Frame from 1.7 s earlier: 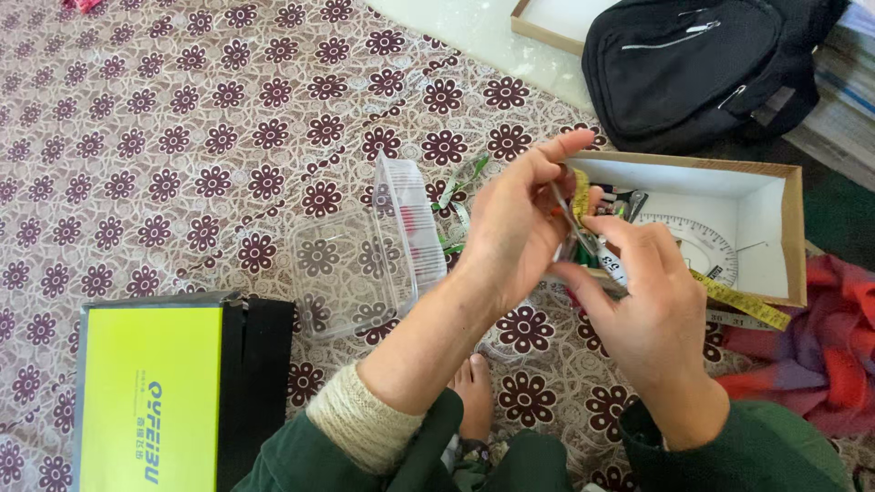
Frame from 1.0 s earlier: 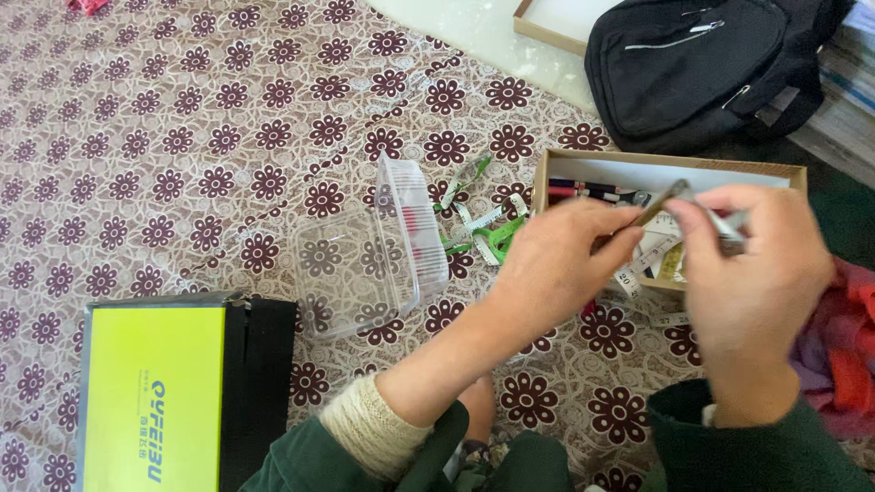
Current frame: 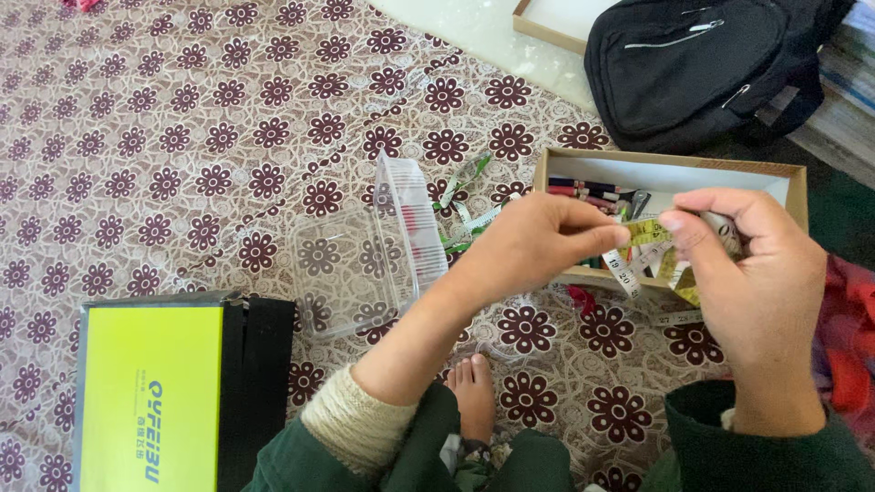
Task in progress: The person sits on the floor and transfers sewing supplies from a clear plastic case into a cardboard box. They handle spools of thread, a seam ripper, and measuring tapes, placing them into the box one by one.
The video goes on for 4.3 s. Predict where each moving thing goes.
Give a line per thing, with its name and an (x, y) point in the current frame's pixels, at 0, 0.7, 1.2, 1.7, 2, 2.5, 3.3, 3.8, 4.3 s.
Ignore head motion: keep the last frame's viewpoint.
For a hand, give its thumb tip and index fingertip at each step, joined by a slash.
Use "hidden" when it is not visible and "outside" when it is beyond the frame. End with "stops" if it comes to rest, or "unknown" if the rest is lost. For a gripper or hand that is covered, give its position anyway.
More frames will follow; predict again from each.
yellow measuring tape: (654, 232) (650, 183) (742, 177) (671, 225) (694, 212) (681, 250) (743, 258) (666, 259) (702, 253)
left hand: (615, 237)/(612, 240) (629, 235)/(636, 189) (657, 233)/(672, 222) (642, 214)/(656, 245) (639, 209)/(630, 227) (630, 206)/(636, 262) (662, 264)/(652, 283) (653, 256)/(643, 275) (655, 245)/(629, 285)
right hand: (672, 213)/(684, 203) (646, 214)/(653, 200) (742, 200)/(751, 185) (688, 222)/(687, 211) (683, 251)/(744, 189) (665, 280)/(671, 242) (663, 266)/(664, 229) (654, 276)/(658, 217) (650, 276)/(662, 234)

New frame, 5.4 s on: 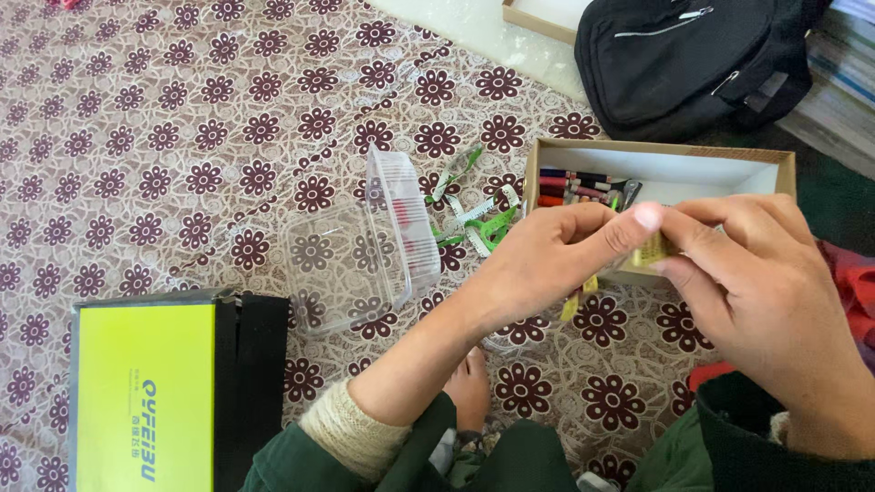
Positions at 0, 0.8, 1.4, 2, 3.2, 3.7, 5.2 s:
yellow measuring tape: (649, 247) (689, 237) (737, 228) (675, 255) (649, 249) (760, 245) (657, 254)
left hand: (640, 220)/(620, 268) (646, 230)/(620, 275) (664, 235)/(672, 263) (666, 233)/(644, 261) (631, 210)/(591, 275) (671, 247)/(676, 282) (651, 223)/(644, 258)
right hand: (665, 265)/(652, 211) (673, 265)/(675, 229) (711, 250)/(725, 184) (654, 266)/(661, 221) (664, 274)/(657, 221) (711, 268)/(706, 212) (659, 269)/(665, 216)

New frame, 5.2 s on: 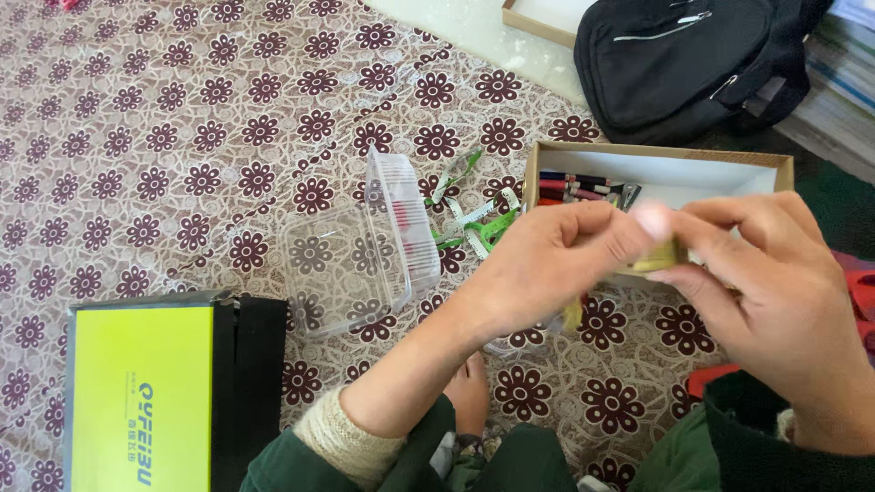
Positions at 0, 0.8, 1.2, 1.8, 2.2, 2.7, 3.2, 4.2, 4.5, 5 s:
yellow measuring tape: (659, 256) (692, 248) (681, 256) (698, 231) (673, 235) (678, 238) (677, 221) (668, 246) (739, 244) (682, 240)
left hand: (654, 225)/(646, 260) (652, 244)/(618, 268) (663, 252)/(631, 260) (654, 246)/(629, 269) (647, 225)/(634, 259) (638, 213)/(619, 267) (641, 224)/(653, 254) (648, 237)/(634, 259) (668, 239)/(679, 271) (643, 239)/(629, 261)
right hand: (660, 270)/(667, 218) (646, 271)/(660, 225) (658, 264)/(658, 217) (666, 263)/(667, 227) (671, 258)/(675, 196) (665, 255)/(665, 222) (710, 225)/(722, 161) (669, 270)/(667, 215) (716, 268)/(699, 229) (659, 256)/(665, 219)

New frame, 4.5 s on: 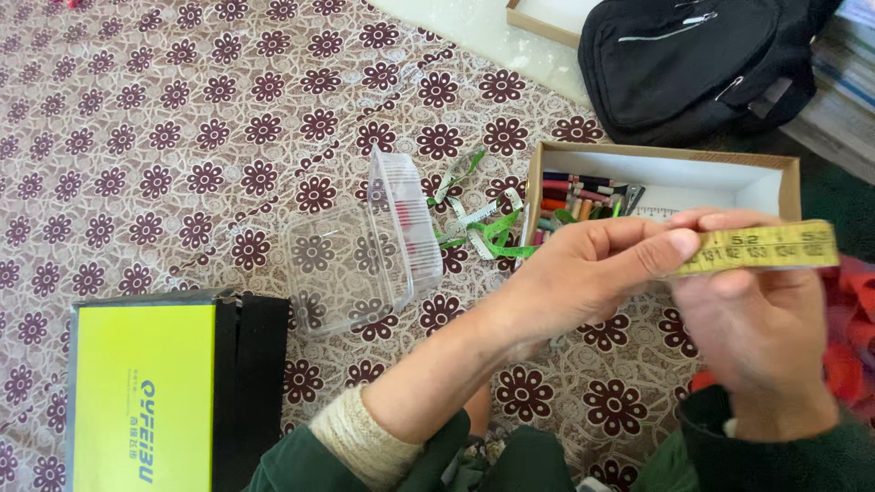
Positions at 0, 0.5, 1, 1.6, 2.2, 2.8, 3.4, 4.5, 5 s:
yellow measuring tape: (755, 247) (694, 242) (644, 225) (724, 176) (630, 208) (636, 194) stops
green and white measuring tape: (480, 217) (480, 217) (480, 217) (480, 217) (480, 217) (480, 217) (548, 183) (615, 207) (608, 210)
left hand: (677, 240)/(686, 272) (650, 240)/(635, 261) (651, 237)/(625, 256) (672, 220)/(663, 217) (608, 218)/(605, 222) (563, 182)/(569, 181) (527, 169)/(532, 160) (586, 200)/(579, 204) (596, 213)/(609, 191)
right hand: (724, 270)/(707, 230) (665, 257)/(672, 220) (670, 254)/(659, 207) (743, 194)/(730, 173) (634, 213)/(639, 218) (623, 199)/(635, 204) (553, 204)/(539, 218) (732, 161)/(727, 152) (631, 198)/(644, 196)

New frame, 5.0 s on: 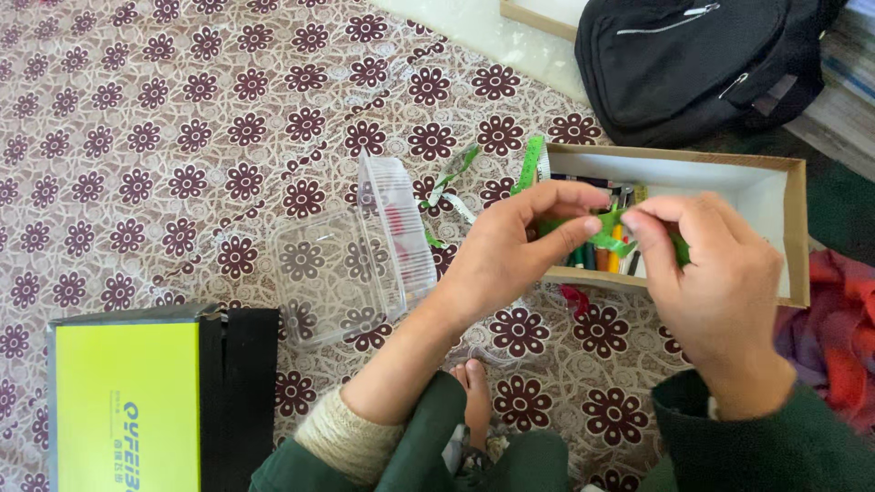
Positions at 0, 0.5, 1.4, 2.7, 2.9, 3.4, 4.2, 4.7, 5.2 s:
green and white measuring tape: (610, 228) (622, 248) (630, 238) (642, 219) (622, 234) (606, 223) (522, 203) (609, 225) (566, 181)
left hand: (597, 231)/(610, 205) (614, 235)/(635, 207) (656, 254)/(652, 234) (617, 228)/(612, 221) (608, 222)/(610, 216) (598, 199)/(598, 187) (464, 127)/(496, 133) (602, 240)/(594, 188) (548, 166)/(572, 156)
right hand: (634, 214)/(648, 212) (622, 231)/(596, 245) (676, 223)/(673, 247) (641, 216)/(660, 218) (633, 220)/(649, 222) (605, 239)/(590, 228) (604, 257)/(611, 273) (649, 228)/(636, 259) (667, 236)/(651, 226)

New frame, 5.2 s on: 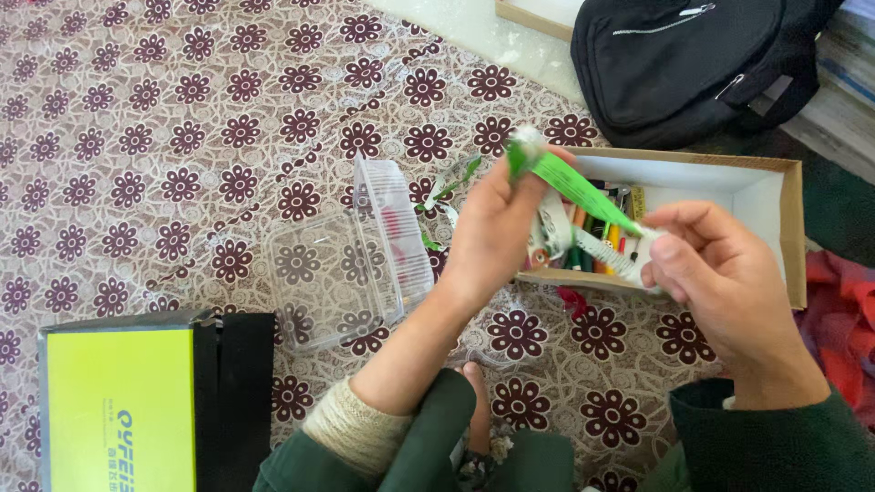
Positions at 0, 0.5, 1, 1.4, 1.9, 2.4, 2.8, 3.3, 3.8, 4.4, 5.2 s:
green and white measuring tape: (563, 184) (599, 218) (483, 224) (607, 267) (511, 174) (536, 183) (571, 211) (560, 201) (548, 185) (507, 162) (527, 174)
left hand: (546, 170)/(570, 160) (631, 221)/(623, 213) (482, 120)/(498, 139) (625, 295)/(608, 258) (556, 167)/(557, 169) (570, 196)/(570, 203) (634, 237)/(600, 235) (596, 183)/(606, 193) (599, 201)/(568, 178) (537, 162)/(541, 178) (560, 171)/(581, 170)
right hand: (667, 241)/(650, 230) (598, 262)/(587, 294) (612, 292)/(620, 297) (638, 261)/(625, 268) (620, 290)/(601, 259) (667, 286)/(646, 289) (633, 261)/(617, 260) (590, 265)/(585, 277) (637, 268)/(630, 260) (687, 232)/(682, 226) (601, 259)/(590, 270)

